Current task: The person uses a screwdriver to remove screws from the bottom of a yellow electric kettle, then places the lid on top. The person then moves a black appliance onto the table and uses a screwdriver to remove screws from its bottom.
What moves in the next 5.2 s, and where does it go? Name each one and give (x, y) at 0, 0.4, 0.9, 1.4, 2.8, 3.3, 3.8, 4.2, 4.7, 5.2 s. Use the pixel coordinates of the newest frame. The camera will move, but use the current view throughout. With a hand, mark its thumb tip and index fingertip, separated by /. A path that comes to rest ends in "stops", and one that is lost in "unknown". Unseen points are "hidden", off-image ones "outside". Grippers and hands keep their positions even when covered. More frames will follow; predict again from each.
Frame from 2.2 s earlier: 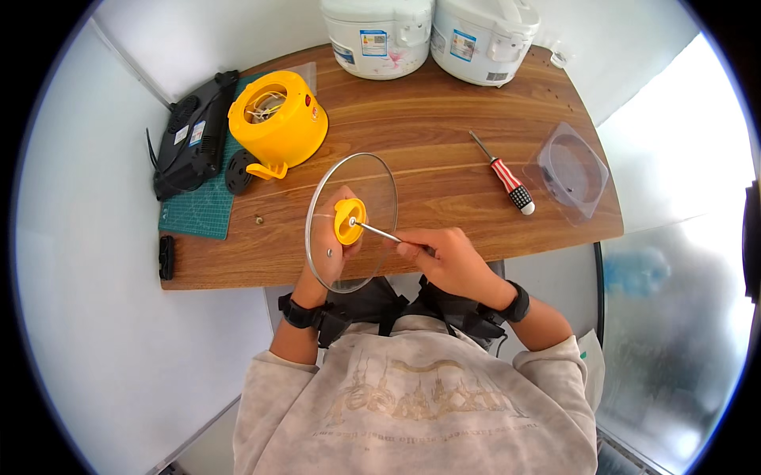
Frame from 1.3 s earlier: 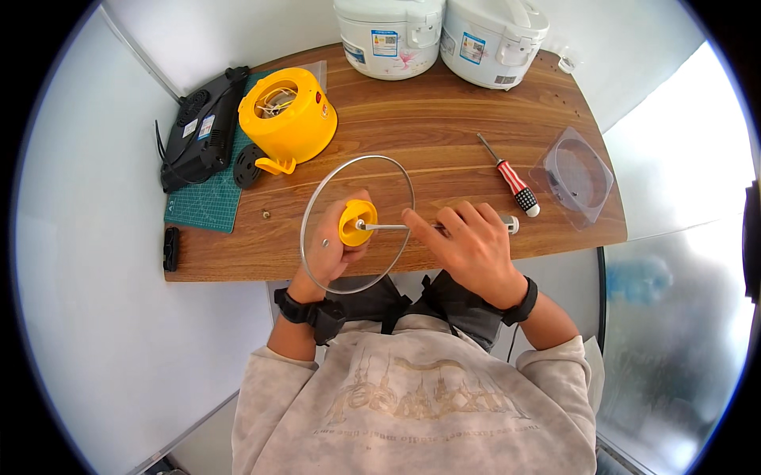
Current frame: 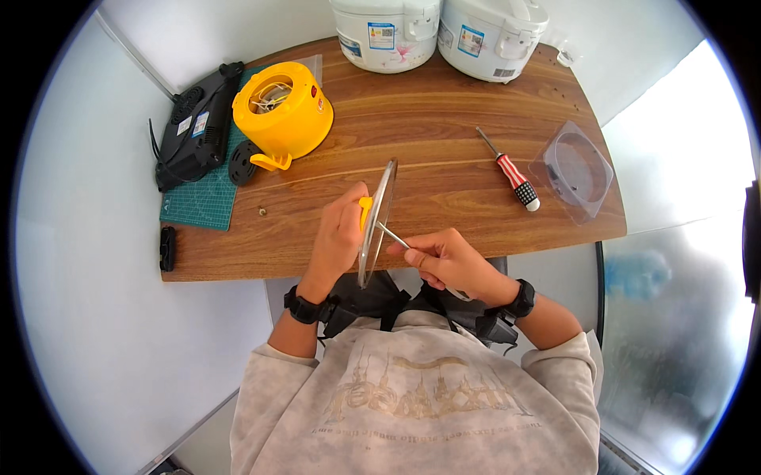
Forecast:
glass lid with yellow knob: (376, 222) (380, 211) (410, 134) (422, 115) stops
grey-handled screwdriver: (422, 260) (432, 247) (501, 243) (511, 249) (477, 192) stops
yellow electric kettle: (283, 112) (283, 112) (283, 112) (283, 112) (281, 113) (319, 148) (380, 188) stops
round black vented cover: (243, 164) (243, 164) (243, 164) (243, 164) (243, 164) (243, 164) (243, 164) (243, 164) (248, 160) (263, 162)
left hand: (362, 209)/(359, 210) (360, 194)/(364, 205) (406, 120)/(394, 113) (424, 105)/(415, 95) (288, 157)/(276, 160) (347, 218)/(334, 212) (406, 278)/(407, 267) (393, 293)/(404, 256) (258, 164)/(236, 142) (279, 170)/(255, 151)
right hand: (403, 256)/(390, 256) (422, 247)/(410, 252) (495, 227)/(479, 227) (507, 237)/(492, 236) (483, 205)/(481, 191) stops

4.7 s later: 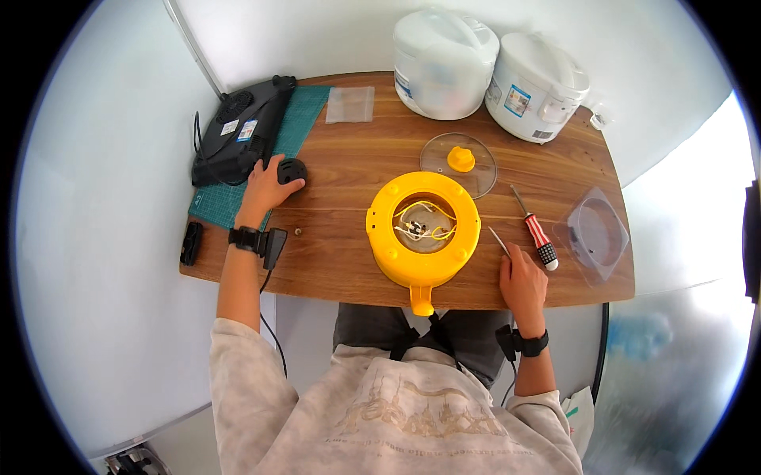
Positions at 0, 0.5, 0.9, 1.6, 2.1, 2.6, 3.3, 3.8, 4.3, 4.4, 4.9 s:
round black vented cover: (290, 176) (305, 182) (425, 218) (428, 224) stops
small metal screw: (297, 230) (297, 230) (297, 230) (297, 230) (297, 230) (297, 230) (297, 230) (296, 230) (316, 218) (346, 219) (423, 223)
left hand: (299, 183)/(281, 156) (320, 193)/(299, 169) (430, 254)/(435, 198) (435, 254)/(439, 207) (428, 253)/(428, 206) (430, 259)/(418, 222) (409, 240)/(409, 219) (294, 233)/(292, 222) (313, 224)/(312, 219) (339, 223)/(340, 219) (422, 214)/(422, 212)

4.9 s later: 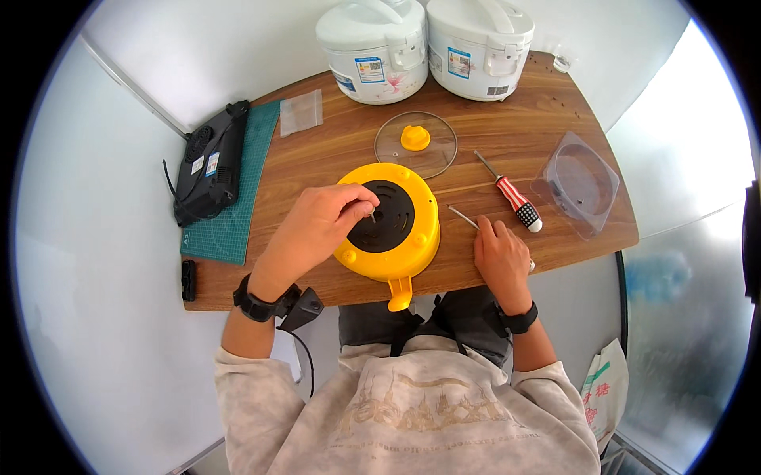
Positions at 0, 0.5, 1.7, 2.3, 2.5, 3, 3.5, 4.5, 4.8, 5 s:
grey-handled screwdriver: (476, 226) (475, 227) (475, 227) (490, 231) (499, 234) (518, 233) (539, 201) (416, 192) (408, 190) (389, 192)
left hand: (370, 207)/(372, 203) (371, 213)/(374, 207) (373, 223)/(376, 213) (370, 222)/(375, 214) (370, 218)/(376, 211) (378, 214)/(381, 200) (385, 214)/(386, 207) stops
right hand: (482, 236)/(484, 221) (482, 236)/(484, 222) (482, 237)/(483, 221) (491, 244)/(490, 219) (505, 252)/(496, 218) (518, 245)/(524, 218) (551, 208)/(571, 174) (429, 195)/(440, 148) (416, 194)/(426, 150) (394, 198)/(394, 150)

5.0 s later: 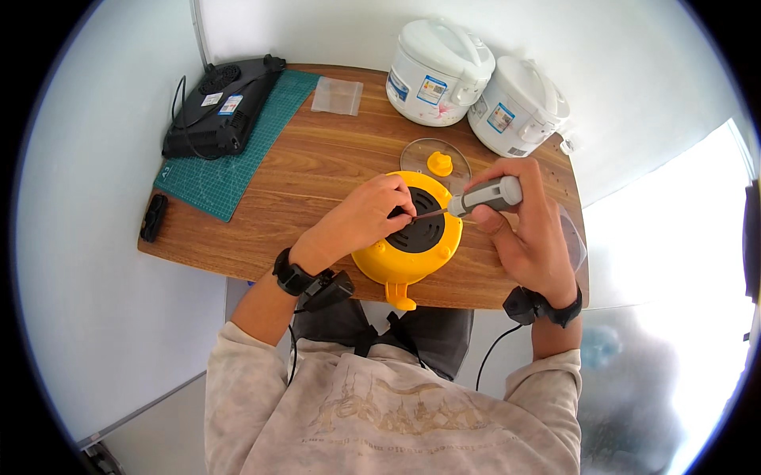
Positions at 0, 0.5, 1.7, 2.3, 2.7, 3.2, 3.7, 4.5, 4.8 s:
grey-handled screwdriver: (470, 202) (452, 175) (455, 177) (450, 176) stops
right hand: (472, 209)/(489, 173) (459, 185)/(468, 133) (479, 167)/(478, 132) (460, 172)/(475, 142) (449, 177)/(474, 142) (462, 164)/(474, 142) (458, 167)/(474, 142) (450, 182)/(469, 154) (454, 179)/(474, 154)

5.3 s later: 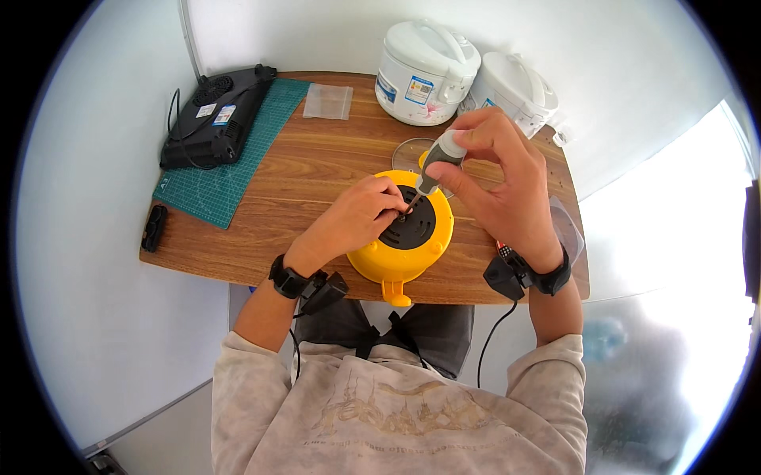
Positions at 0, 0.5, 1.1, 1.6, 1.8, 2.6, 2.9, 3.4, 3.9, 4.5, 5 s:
right hand: (441, 166)/(461, 145) (441, 164)/(451, 143) (442, 167)/(463, 137) (440, 178)/(459, 147) (429, 179)/(450, 148) (422, 178)/(454, 137) (429, 165)/(466, 130) (425, 183)/(452, 149) (419, 174)/(441, 153) (436, 164)/(447, 146) (421, 189)/(426, 166)

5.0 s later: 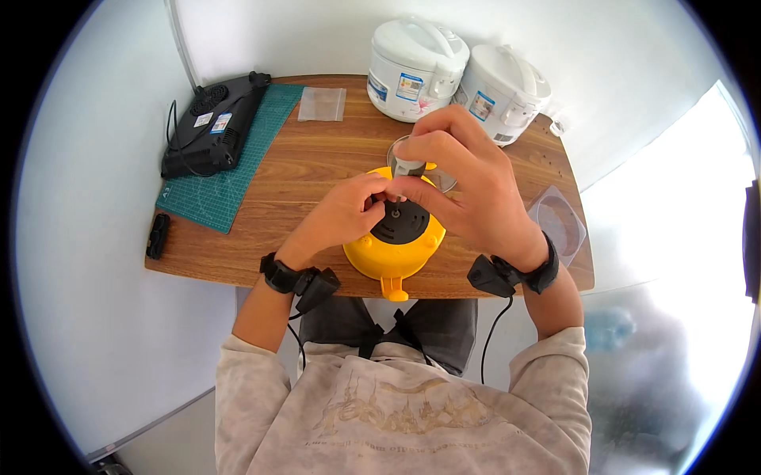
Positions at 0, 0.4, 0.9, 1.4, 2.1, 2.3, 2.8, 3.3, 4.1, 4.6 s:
grey-handled screwdriver: (404, 171) (411, 164) (422, 165) (418, 167) (410, 167) (417, 170) (418, 165) (432, 160) (441, 164) (434, 168)
left hand: (381, 208)/(393, 197) (378, 207)/(389, 198) (380, 208)/(393, 201) (384, 213)/(394, 202) (390, 180)/(399, 154) (402, 197)/(405, 159) (406, 192)/(415, 168) (371, 174)/(368, 159) (374, 179)/(376, 169) (375, 178)/(376, 168)
right hand: (406, 182)/(406, 158) (408, 167)/(415, 134) (411, 162)/(437, 135) (398, 174)/(435, 147) (400, 180)/(406, 142) (397, 177)/(422, 147) (407, 173)/(415, 144) (424, 170)/(432, 135) (434, 166)/(445, 134) (425, 177)/(431, 142)

